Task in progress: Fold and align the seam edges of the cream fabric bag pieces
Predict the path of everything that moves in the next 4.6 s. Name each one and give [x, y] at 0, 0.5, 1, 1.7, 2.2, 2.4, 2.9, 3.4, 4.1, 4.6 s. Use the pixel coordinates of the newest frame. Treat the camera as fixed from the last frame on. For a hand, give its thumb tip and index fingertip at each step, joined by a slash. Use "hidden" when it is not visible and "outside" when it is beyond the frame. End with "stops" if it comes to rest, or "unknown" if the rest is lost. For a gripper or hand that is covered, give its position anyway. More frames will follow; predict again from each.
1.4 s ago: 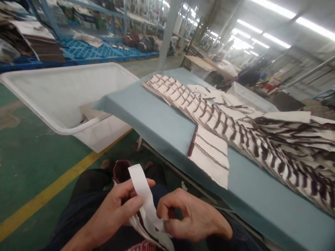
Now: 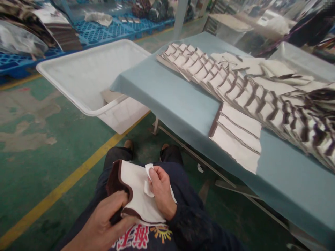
cream fabric bag with brown lining: [135, 190] [138, 186] [134, 179] [133, 182] [131, 182] [128, 186] [128, 185] [126, 174] [132, 188] [136, 201]
white fabric strip: [149, 181] [157, 193] [148, 178] [146, 172] [144, 170] [142, 172] [142, 173] [140, 183] [148, 202] [149, 212]
left hand: [135, 210]/[128, 217] [131, 181]/[132, 186] [133, 173]/[140, 183] [133, 173]/[139, 181] [133, 172]/[133, 180] [127, 170]/[132, 177] [131, 175]/[136, 182] [130, 174]/[133, 187] [133, 174]/[132, 190] [129, 182]/[135, 191]
right hand: [147, 165]/[149, 177] [145, 186]/[162, 197] [142, 172]/[147, 179] [138, 165]/[147, 174] [135, 163]/[141, 172] [130, 165]/[138, 173] [131, 166]/[140, 176] [125, 167]/[142, 177] [145, 158]/[147, 164] [134, 187]/[150, 185]

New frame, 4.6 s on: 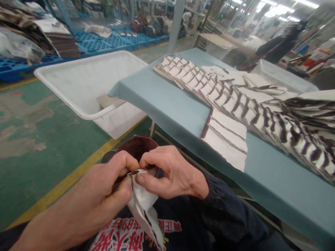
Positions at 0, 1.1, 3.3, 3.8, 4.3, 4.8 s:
cream fabric bag with brown lining: [135, 192] [133, 186] hidden hidden hidden [107, 93]
cream fabric bag with brown lining: [226, 137] [226, 137] [226, 137] [226, 129] [183, 139] [142, 177]
left hand: [129, 175]/[134, 183] [126, 177]/[138, 171] unknown
right hand: [133, 179]/[148, 178] [127, 185]/[146, 185] [209, 151]/[205, 153] [224, 144]/[217, 145] [219, 168]/[202, 164] [147, 182]/[149, 183]

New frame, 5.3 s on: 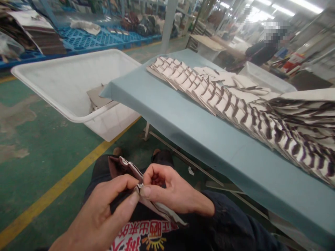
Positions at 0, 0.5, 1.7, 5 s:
cream fabric bag with brown lining: [144, 195] [149, 188] [129, 188] hidden
left hand: [138, 189]/[143, 203] [143, 181]/[148, 199] [132, 173]/[131, 189] unknown
right hand: [122, 206]/[147, 189] [143, 187]/[151, 187] [134, 198]/[140, 196] [263, 125]/[269, 127]

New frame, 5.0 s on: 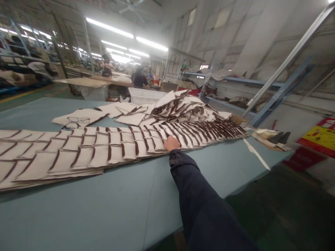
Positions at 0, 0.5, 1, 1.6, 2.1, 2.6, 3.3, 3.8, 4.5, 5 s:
right hand: [162, 141]/[166, 139] [142, 154]/[145, 154] unknown

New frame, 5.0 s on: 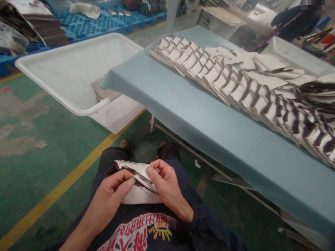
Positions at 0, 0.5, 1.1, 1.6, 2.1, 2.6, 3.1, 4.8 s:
cream fabric bag with brown lining: [137, 187] [136, 191] [135, 189] [135, 186] [132, 185] [137, 185] [135, 184] [149, 195]
white fabric strip: [147, 176] [151, 181] [150, 180] [150, 179] [150, 181] [145, 188] [142, 180] [142, 201]
left hand: [136, 176]/[134, 190] [139, 176]/[137, 195] [136, 174]/[137, 190] [135, 172]/[133, 189] [134, 179]/[138, 185] [134, 181]/[140, 188] [137, 177]/[141, 184] [130, 180]/[144, 181]
right hand: [143, 167]/[149, 174] [140, 179]/[145, 184] [138, 177]/[142, 182] [137, 174]/[141, 181] [133, 177]/[138, 181] [125, 179]/[143, 181] [138, 166]/[142, 174] [142, 184]/[146, 181]

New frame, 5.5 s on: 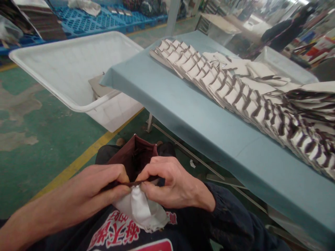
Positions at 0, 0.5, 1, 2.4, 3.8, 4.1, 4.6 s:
cream fabric bag with brown lining: [141, 190] [144, 193] [129, 179] [138, 194] [130, 197] [129, 196] [126, 196]
white fabric strip: [140, 206] [140, 220] [100, 175] [114, 212] [102, 213] [98, 209] [96, 208]
left hand: [128, 181]/[120, 196] [135, 191]/[115, 211] [97, 141]/[101, 149] [131, 153]/[137, 163] [136, 165]/[129, 172] [138, 163]/[132, 173] [138, 166]/[128, 176]
right hand: [140, 184]/[136, 188] [131, 200]/[135, 195] [146, 157]/[153, 157] [136, 164]/[149, 162] [139, 166]/[144, 166] [141, 160]/[140, 162] [141, 159]/[143, 166]

